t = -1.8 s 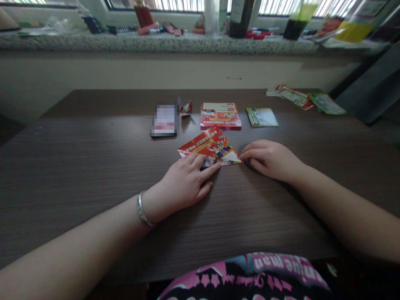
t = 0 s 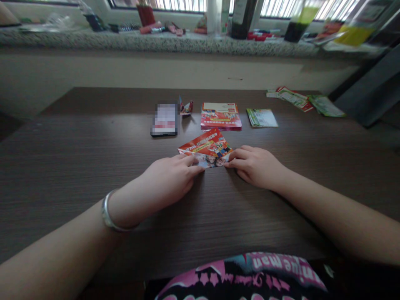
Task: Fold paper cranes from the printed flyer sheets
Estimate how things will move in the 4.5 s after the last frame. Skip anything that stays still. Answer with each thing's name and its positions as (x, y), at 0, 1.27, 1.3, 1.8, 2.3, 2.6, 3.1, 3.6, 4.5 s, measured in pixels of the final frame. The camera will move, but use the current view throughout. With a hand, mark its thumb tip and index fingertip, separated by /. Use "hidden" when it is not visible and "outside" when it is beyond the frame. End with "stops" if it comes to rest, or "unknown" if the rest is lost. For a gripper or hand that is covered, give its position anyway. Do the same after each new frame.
red printed flyer sheet: (210, 151) (211, 150) (211, 149) (222, 162) (216, 170) (216, 167) (216, 162) (224, 156) (231, 155)
left hand: (193, 176)/(205, 171) (200, 175)/(203, 169) (200, 174)/(203, 169) (201, 175)/(203, 169) (203, 173)/(206, 173) (203, 178)/(211, 164) (205, 173)/(208, 167) (206, 181)/(216, 171) (206, 188)/(220, 164)
right hand: (235, 168)/(226, 167) (238, 166)/(226, 159) (239, 165)/(226, 157) (242, 158)/(230, 148) (240, 162)/(229, 157) (237, 171)/(224, 164) (233, 177)/(226, 173) (233, 181)/(223, 174) (238, 159)/(235, 162)

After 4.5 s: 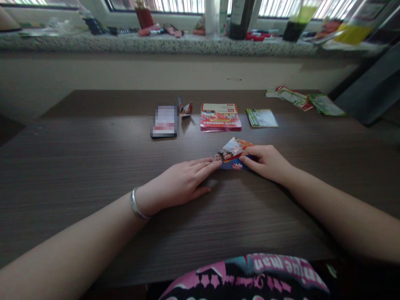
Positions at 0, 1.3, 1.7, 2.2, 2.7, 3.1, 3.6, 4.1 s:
left hand: (209, 189)/(222, 164) (211, 196)/(224, 170) (214, 198)/(225, 171) (215, 200)/(226, 172) (213, 191)/(223, 174) (214, 188)/(223, 172) (212, 185)/(223, 173) (212, 185)/(226, 173)
right hand: (240, 159)/(237, 162) (243, 156)/(244, 156) (240, 155)/(242, 154) (229, 166)/(232, 166) stops

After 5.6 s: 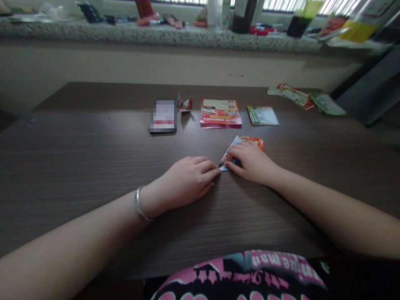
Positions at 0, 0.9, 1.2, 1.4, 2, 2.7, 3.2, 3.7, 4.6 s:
red printed flyer sheet: (236, 152) (243, 148) (244, 147) (244, 147) (241, 149) (237, 149) stops
left hand: (215, 183)/(222, 173) (213, 182)/(223, 170) (213, 183)/(225, 170) (213, 181)/(224, 167) (215, 180)/(224, 170) (215, 180)/(222, 167) (217, 180)/(222, 168) (213, 179)/(220, 169) (209, 175)/(218, 167)

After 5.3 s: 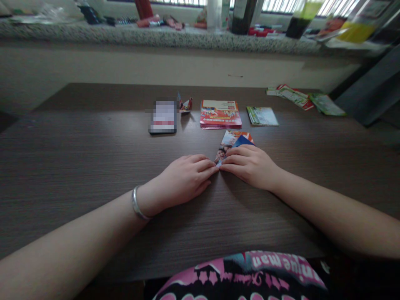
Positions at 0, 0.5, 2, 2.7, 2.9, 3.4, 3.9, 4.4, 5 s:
left hand: (212, 180)/(221, 170) (212, 180)/(221, 170) (211, 180)/(217, 175) (211, 180)/(215, 176) (211, 182)/(214, 176) (208, 181)/(212, 174) (209, 181)/(214, 172) (212, 176)/(217, 166) (204, 179)/(213, 171)
right hand: (227, 171)/(219, 169) (229, 172)/(220, 168) (236, 168)/(227, 166) (248, 156)/(240, 160) (250, 153)/(245, 156) (254, 150)/(249, 153) (261, 143)/(254, 145) (234, 164)/(224, 163) (237, 163)/(224, 162)

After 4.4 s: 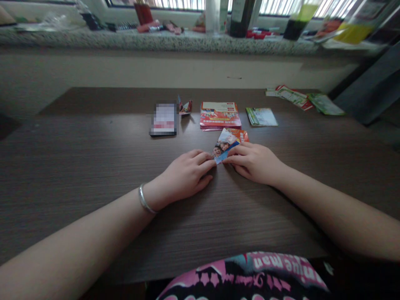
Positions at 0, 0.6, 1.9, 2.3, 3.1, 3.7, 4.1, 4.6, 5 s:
red printed flyer sheet: (229, 144) (231, 144) (222, 148) (217, 161) (217, 159) (219, 164) stops
left hand: (213, 176)/(218, 167) (205, 179)/(214, 171) (204, 162)/(207, 151) (213, 177)/(213, 152) (219, 189)/(212, 152) (214, 178)/(214, 153) (212, 174)/(213, 151) (204, 158)/(208, 138) (199, 154)/(204, 152)
right hand: (234, 164)/(224, 163) (237, 163)/(224, 162) (237, 167)/(222, 168) (237, 173)/(225, 182) (232, 157)/(226, 134) (233, 162)/(229, 163) (230, 173)/(218, 157) (230, 174)/(218, 157) (231, 170)/(222, 153)

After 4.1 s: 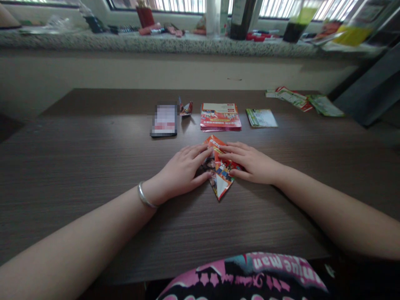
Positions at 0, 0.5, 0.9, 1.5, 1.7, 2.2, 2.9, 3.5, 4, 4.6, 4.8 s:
red printed flyer sheet: (219, 165) (219, 165) (220, 162) (219, 162) (219, 161) (220, 160) (221, 161) (221, 160) (218, 152) stops
left hand: (212, 174)/(213, 151) (204, 159)/(208, 138) (199, 154)/(204, 152) (201, 167)/(209, 162) (198, 167)/(206, 162) (193, 165)/(195, 162) (193, 162)/(193, 161) (194, 162)/(191, 163) (191, 162)/(189, 163) (201, 160)/(187, 164) (200, 161)/(186, 165)
right hand: (229, 173)/(218, 157) (229, 175)/(217, 157) (231, 171)/(221, 154) (235, 168)/(224, 160) (241, 169)/(232, 160) (248, 165)/(239, 159) (247, 164)/(242, 164) (248, 163)/(243, 164) (247, 161)/(248, 163) (234, 160)/(247, 164) (234, 161)/(247, 163)

